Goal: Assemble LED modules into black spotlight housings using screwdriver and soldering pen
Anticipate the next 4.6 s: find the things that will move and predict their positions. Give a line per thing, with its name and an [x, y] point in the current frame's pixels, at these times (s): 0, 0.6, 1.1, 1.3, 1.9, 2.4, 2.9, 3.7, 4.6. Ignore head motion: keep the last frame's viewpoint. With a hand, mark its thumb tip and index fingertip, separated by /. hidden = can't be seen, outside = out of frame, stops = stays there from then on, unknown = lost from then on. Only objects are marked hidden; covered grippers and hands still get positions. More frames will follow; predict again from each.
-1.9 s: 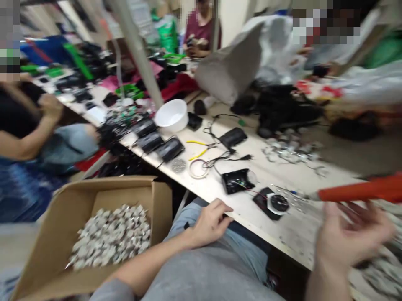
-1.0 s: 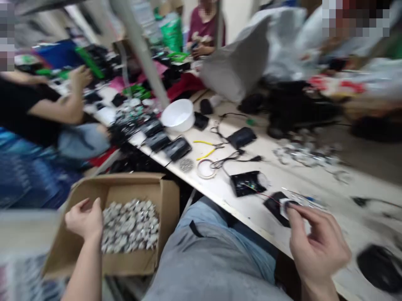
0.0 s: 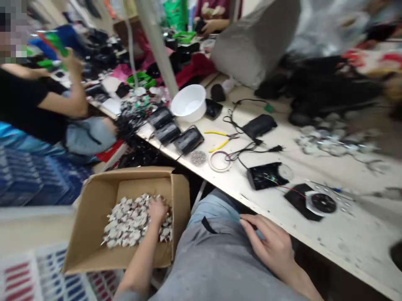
black spotlight housing: [267, 176] [267, 176] [267, 176] [273, 167] [279, 167] [274, 167] [279, 161] [284, 162] [284, 162]
flat black cover plate: [304, 202] [304, 202] [304, 202] [298, 195] [295, 193] [295, 195] [296, 194] stops
small green circuit board: [270, 177] [270, 177] [270, 177] [271, 180] [276, 189] [281, 198] [284, 198] [279, 196] [280, 206]
cardboard box of white parts: [129, 219] [137, 205] [156, 188] stops
left hand: [166, 201]/[162, 196] [176, 192]/[172, 188] [245, 185]/[241, 187] [284, 186]/[284, 186] [281, 177]/[291, 178] [273, 196]/[279, 193] [273, 181]/[277, 178] [273, 197]/[282, 191] [277, 205]/[284, 206]
right hand: [245, 220]/[241, 220] [278, 217]/[274, 216] [321, 210]/[349, 201] [311, 203]/[343, 194] [324, 208]/[352, 196] [323, 210]/[342, 193] [324, 209]/[344, 192] [323, 211]/[344, 193] [319, 205]/[344, 191]

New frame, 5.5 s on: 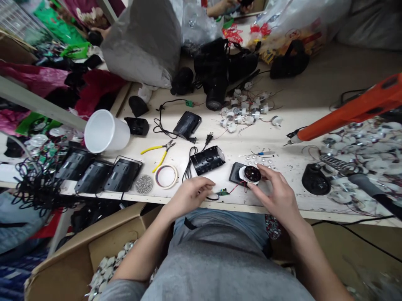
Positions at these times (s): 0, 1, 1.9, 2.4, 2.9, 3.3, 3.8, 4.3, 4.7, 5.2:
black spotlight housing: [208, 160] [210, 161] [206, 166] [202, 166] [203, 167] [204, 167] [203, 167] [203, 169] [205, 168] [207, 168]
round LED module with red wires: [250, 174] [248, 175] [220, 162] [215, 160] [214, 162] [213, 163] [212, 163] stops
small green circuit board: [222, 192] [222, 189] [226, 186] [225, 182] [224, 182] [223, 183] [221, 182] [221, 184] [221, 184] [223, 181]
black power cord with plug: [190, 163] [194, 154] stops
left hand: [210, 190]/[214, 188] [207, 177]/[203, 154] [213, 179]/[200, 155] [213, 178]/[196, 155] [214, 177]/[197, 155] [212, 178]/[198, 156] [212, 179]/[197, 158] [212, 179]/[197, 159] [214, 180]/[197, 158] [217, 179]/[200, 159]
right hand: [248, 182]/[256, 163] [247, 181]/[257, 176] [223, 166]/[230, 168] [220, 163]/[226, 163] [218, 164]/[226, 164] [218, 164]/[225, 165] [217, 165]/[223, 167] [217, 166]/[220, 165] [217, 165]/[217, 170] [220, 164]/[216, 160]

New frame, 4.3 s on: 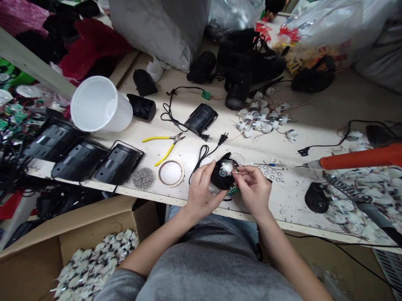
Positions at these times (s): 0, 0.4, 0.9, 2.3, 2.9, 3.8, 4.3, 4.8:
black spotlight housing: [222, 173] [223, 172] [225, 173] [228, 175] [226, 167] [225, 166] [226, 164] [228, 164]
small green circuit board: [233, 191] [234, 191] [238, 189] hidden hidden [231, 184] [220, 178] [223, 181]
left hand: [226, 185]/[216, 160] [228, 186]/[217, 160] [232, 185]/[220, 162] [229, 179]/[224, 163] [225, 185]/[225, 160] [219, 181]/[224, 163] [221, 181]/[227, 164] [220, 182]/[226, 171]
right hand: [234, 172]/[237, 171] [236, 171]/[235, 176] [241, 172]/[234, 165] [242, 170]/[236, 171] [235, 175]/[229, 168] [238, 186]/[234, 184] [227, 176]/[221, 176] [231, 181]/[220, 177]

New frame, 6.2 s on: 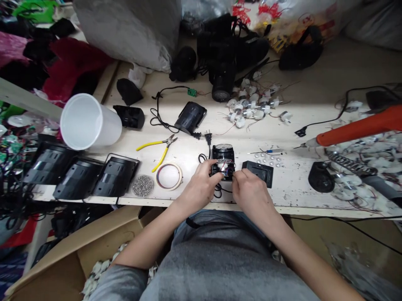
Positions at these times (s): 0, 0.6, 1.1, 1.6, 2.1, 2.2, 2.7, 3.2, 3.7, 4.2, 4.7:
right hand: [237, 177]/[232, 182] [239, 179]/[232, 176] [232, 179]/[235, 179] [227, 177]/[230, 178] [233, 180]/[230, 183] [233, 180]/[229, 184] [233, 180]/[233, 179] [232, 181]/[229, 185] [234, 186]/[230, 182] [245, 169]/[240, 168] [232, 170]/[228, 168]

